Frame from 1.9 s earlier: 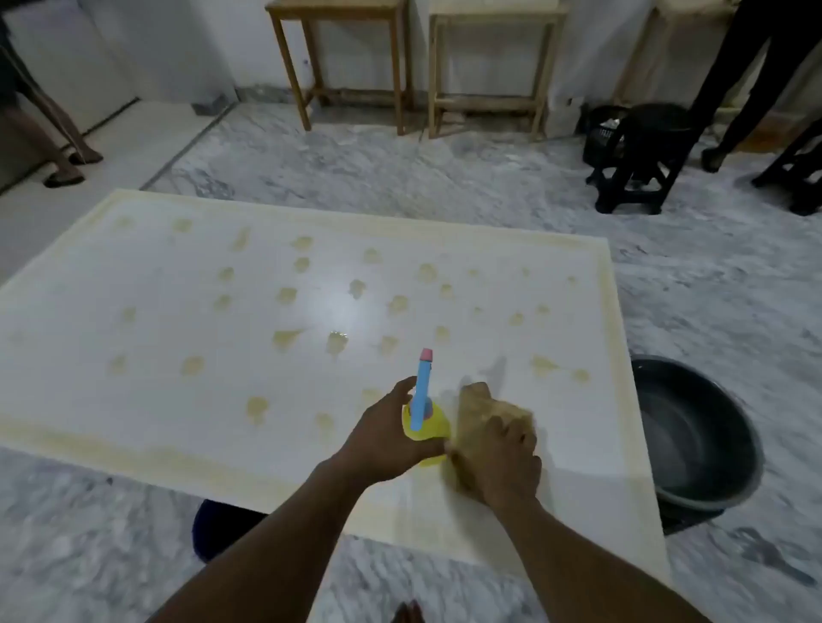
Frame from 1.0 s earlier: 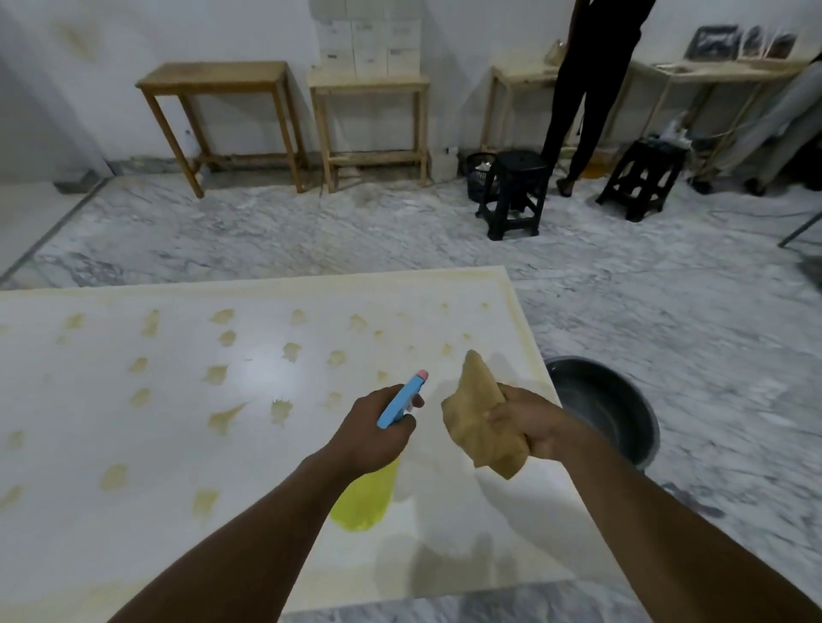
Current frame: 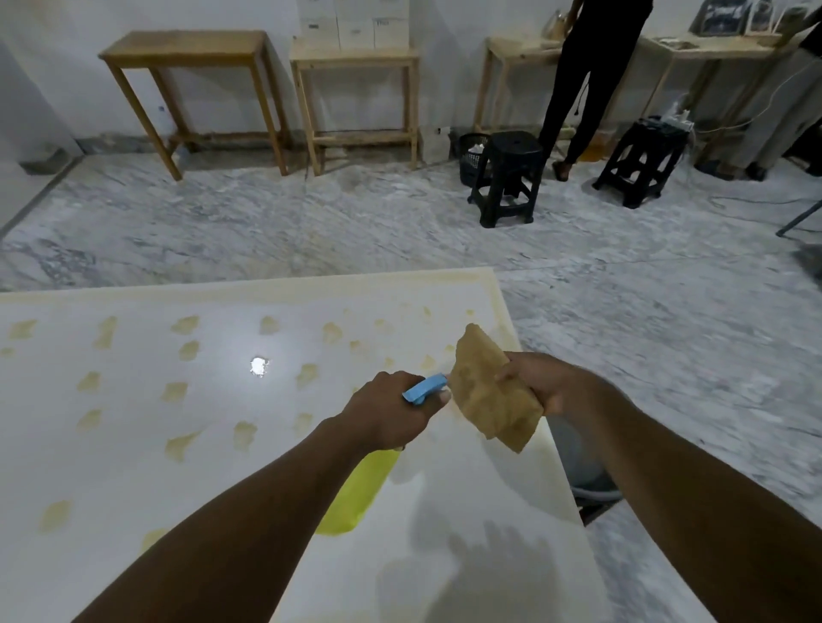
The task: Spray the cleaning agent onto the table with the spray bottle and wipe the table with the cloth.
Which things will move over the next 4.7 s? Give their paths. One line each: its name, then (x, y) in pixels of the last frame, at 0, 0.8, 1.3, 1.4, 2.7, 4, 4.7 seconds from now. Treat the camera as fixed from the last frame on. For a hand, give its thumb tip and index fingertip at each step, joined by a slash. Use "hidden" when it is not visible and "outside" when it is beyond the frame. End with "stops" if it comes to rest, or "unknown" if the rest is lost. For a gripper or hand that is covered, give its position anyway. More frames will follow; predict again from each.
yellow spray bottle with blue trigger head: (372, 465) (358, 451) (319, 610) (309, 597) (211, 554) outside (133, 463)
tan cleaning cloth: (492, 388) (458, 358) (444, 519) (470, 525) (424, 446) (310, 550) (333, 327)
left hand: (448, 386)/(425, 408) (403, 368)/(401, 379) (382, 485)/(391, 467) (374, 472)/(383, 458) (290, 433)/(299, 441) (157, 504)/(181, 501) (203, 378)/(213, 379)
right hand: (490, 375)/(482, 367) (467, 384)/(444, 372) (471, 517)/(455, 521) (476, 508)/(472, 513) (428, 430)/(422, 434) (322, 528)/(315, 531) (333, 352)/(323, 341)

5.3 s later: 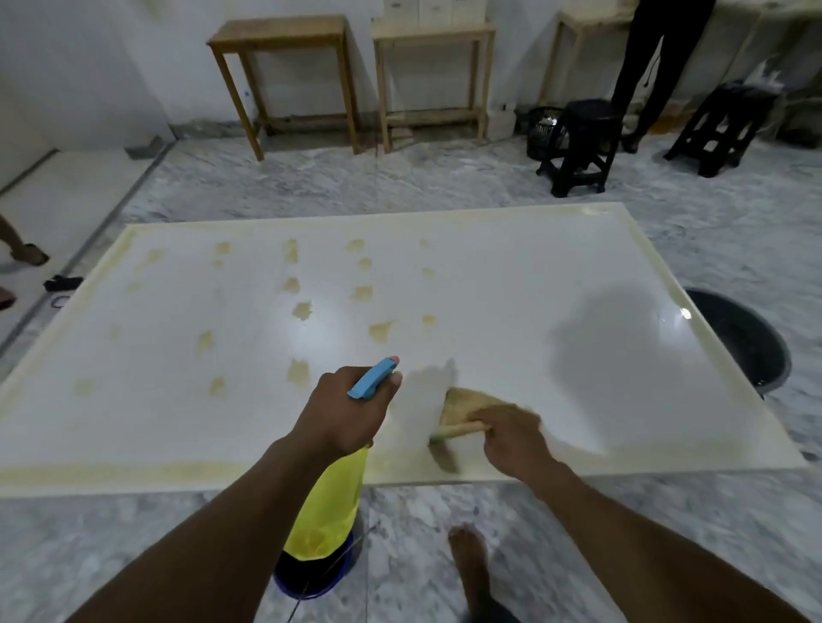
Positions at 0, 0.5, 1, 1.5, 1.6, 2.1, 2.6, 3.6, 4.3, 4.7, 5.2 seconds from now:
yellow spray bottle with blue trigger head: (342, 473) (340, 320) (331, 318) (227, 447) (217, 437) (314, 281) (329, 304) (225, 306) (230, 342) (135, 488) (174, 383)
tan cleaning cloth: (467, 414) (466, 253) (423, 262) (412, 408) (408, 422) (445, 194) (472, 298) (347, 214) (372, 310) (346, 427) (324, 303)
left hand: (401, 367)/(410, 372) (383, 250)/(390, 257) (370, 256)/(374, 269) (298, 338)/(300, 349) (287, 329)/(290, 341) (365, 222)/(370, 223) (383, 252)/(388, 246) (278, 238)/(283, 242) (280, 269)/(283, 282) (216, 376)/(218, 394) (254, 314)/(220, 337)
right hand: (494, 435)/(470, 423) (469, 256)/(459, 256) (427, 286)/(412, 273) (413, 398)/(409, 406) (415, 389)/(403, 401) (468, 205)/(458, 208) (470, 327)/(458, 309) (364, 225)/(354, 225) (382, 339)/(360, 322) (376, 439)/(360, 434) (338, 290)/(328, 288)

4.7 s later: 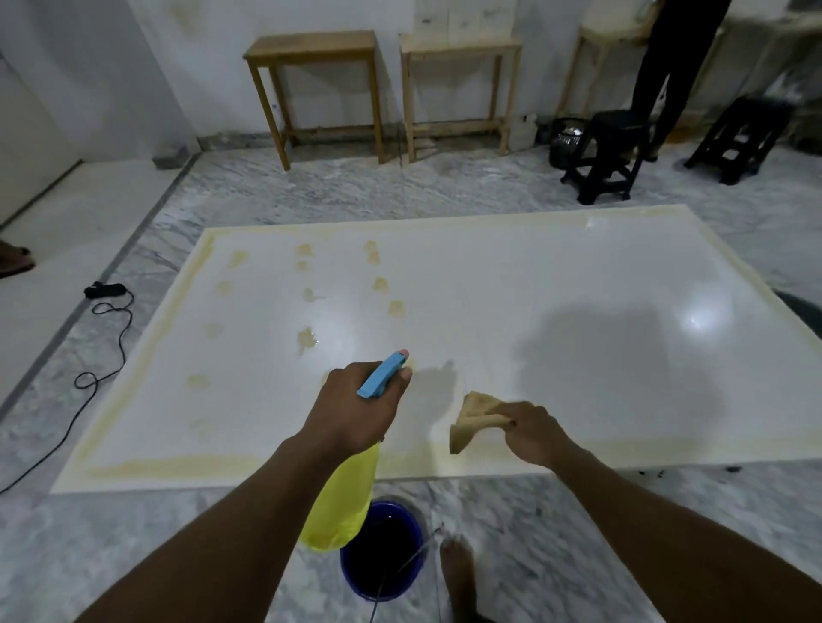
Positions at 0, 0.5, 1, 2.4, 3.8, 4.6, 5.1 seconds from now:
yellow spray bottle with blue trigger head: (352, 468) (348, 371) (362, 315) (307, 324) (184, 362) (213, 323) (72, 424)
tan cleaning cloth: (477, 419) (450, 298) (453, 219) (394, 198) (352, 312) (353, 283) (271, 405)
left hand: (410, 362)/(415, 378) (411, 306)/(385, 327) (405, 259)/(384, 280) (345, 253)/(341, 273) (246, 282)/(253, 296) (261, 260)/(266, 276) (144, 330)/(160, 342)
right hand: (510, 430)/(491, 426) (466, 286)/(451, 285) (461, 232)/(449, 230) (413, 217)/(402, 217) (354, 300)/(353, 302) (353, 302)/(345, 284) (298, 412)/(274, 414)

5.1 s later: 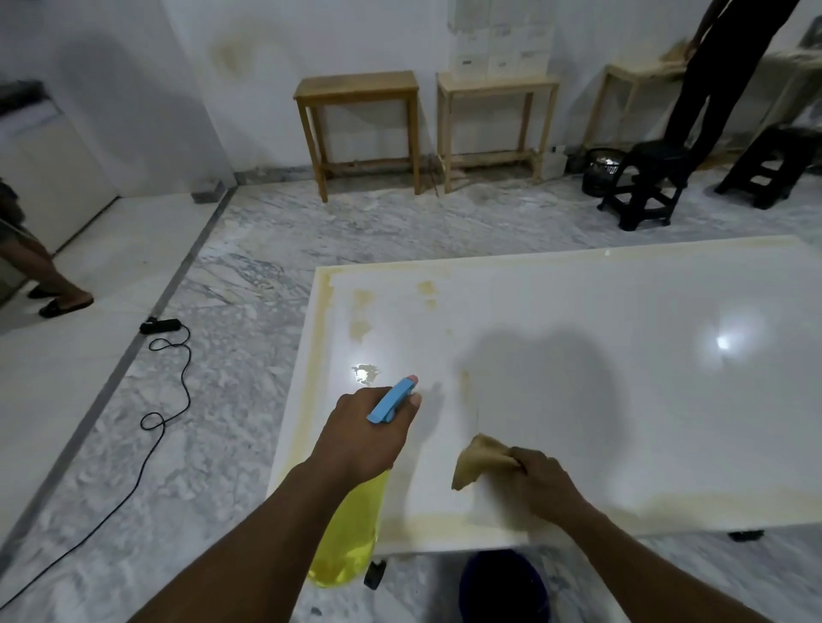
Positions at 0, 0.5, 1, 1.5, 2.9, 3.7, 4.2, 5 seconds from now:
yellow spray bottle with blue trigger head: (360, 497) (363, 370) (374, 309) (318, 386) (291, 328) (216, 449) (256, 343) (210, 382)
tan cleaning cloth: (484, 460) (486, 296) (482, 280) (455, 388) (421, 317) (367, 408) (406, 246) (363, 335)
left hand: (416, 390)/(421, 401) (414, 299)/(417, 307) (413, 260)/(408, 275) (372, 318)/(378, 327) (336, 278)/(341, 275) (293, 367)/(274, 392) (307, 285)/(292, 308) (265, 323)/(266, 340)
right hand: (517, 466)/(493, 470) (495, 286)/(482, 284) (481, 308)/(473, 291) (455, 424)/(442, 388) (423, 345)/(410, 320) (374, 397)/(367, 393) (409, 264)/(409, 262) (357, 351)/(353, 341)

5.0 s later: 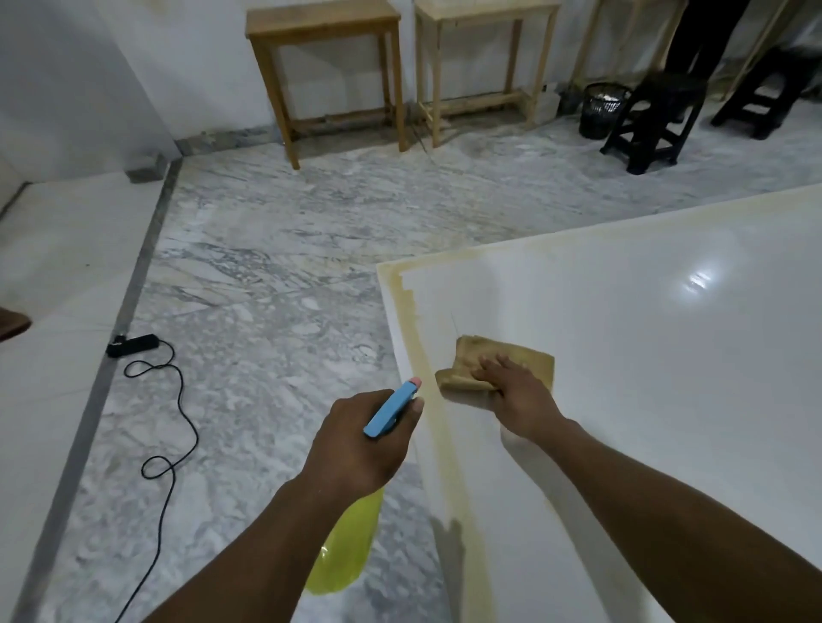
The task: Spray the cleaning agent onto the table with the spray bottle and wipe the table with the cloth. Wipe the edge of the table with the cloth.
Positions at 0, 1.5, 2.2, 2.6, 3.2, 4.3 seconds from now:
yellow spray bottle with blue trigger head: (356, 511) outside outside (366, 587) (294, 362) (299, 384)
tan cleaning cloth: (495, 365) (616, 599) (725, 532) (497, 427) (400, 258) (402, 298)
left hand: (420, 397)/(405, 414) outside (589, 599)/outside (448, 441)/(418, 484) (343, 290)/(323, 318) (354, 320)/(339, 340)
right hand: (496, 391)/(475, 373) outside/(595, 603) (769, 519)/(685, 489) (510, 412)/(485, 399) (377, 265)/(393, 261) (386, 316)/(391, 294)

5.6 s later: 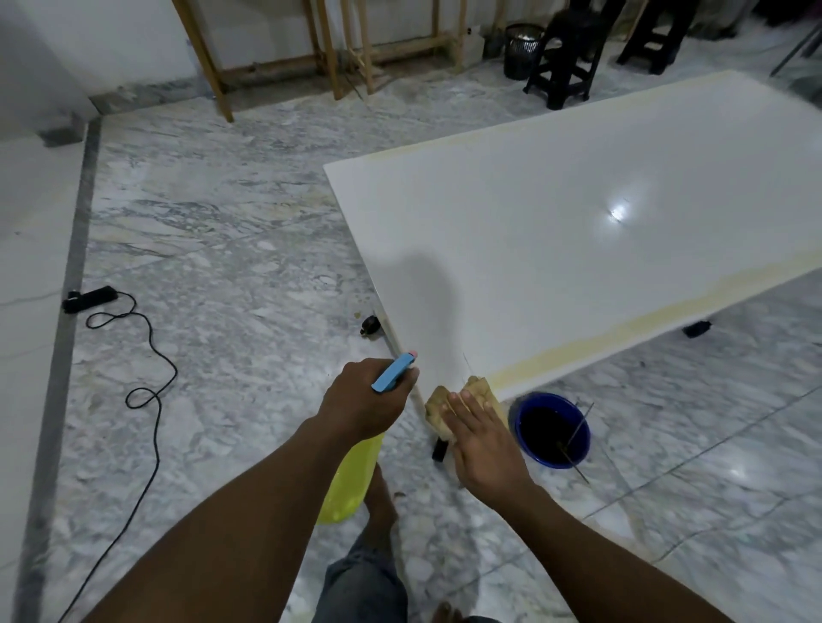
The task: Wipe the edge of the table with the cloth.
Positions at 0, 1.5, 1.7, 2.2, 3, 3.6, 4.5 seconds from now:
yellow spray bottle with blue trigger head: (361, 451) (255, 252) (259, 263) (270, 289) (320, 450) (349, 454) (459, 421)
tan cleaning cloth: (462, 405) (333, 163) (336, 167) (344, 190) (429, 372) (503, 383) (483, 302)
left hand: (413, 366)/(392, 396) (291, 201)/(277, 220) (292, 213)/(280, 236) (303, 236)/(291, 261) (373, 370)/(356, 399) (423, 375)/(399, 401) (454, 324)/(456, 356)
right hand: (457, 444)/(449, 421) (302, 178)/(323, 171) (324, 192)/(322, 171) (335, 218)/(330, 196) (419, 412)/(409, 374) (545, 353)/(495, 355) (481, 275)/(465, 299)

